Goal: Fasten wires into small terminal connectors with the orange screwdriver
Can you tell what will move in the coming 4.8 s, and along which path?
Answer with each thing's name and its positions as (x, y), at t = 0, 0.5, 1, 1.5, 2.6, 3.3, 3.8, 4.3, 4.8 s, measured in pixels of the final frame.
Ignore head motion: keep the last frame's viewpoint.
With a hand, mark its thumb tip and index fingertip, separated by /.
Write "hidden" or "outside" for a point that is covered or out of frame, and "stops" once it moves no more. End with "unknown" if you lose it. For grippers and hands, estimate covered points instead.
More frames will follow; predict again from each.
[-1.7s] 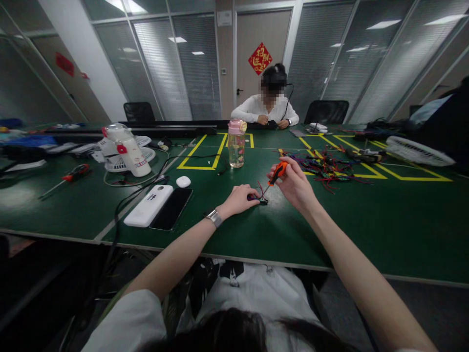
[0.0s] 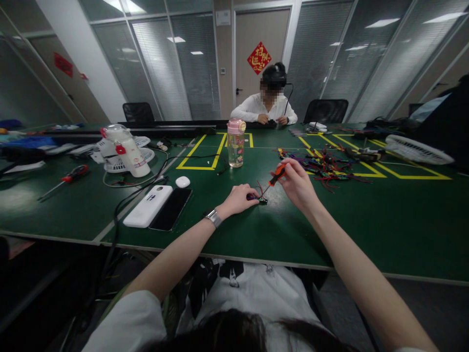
right hand: (285, 165)/(282, 162) (284, 166)/(282, 162) (284, 165)/(281, 161) (285, 165)/(281, 162) (284, 165)/(282, 162) (286, 164)/(282, 159) (287, 163)/(281, 159) (277, 167)/(278, 160) (274, 168)/(274, 161)

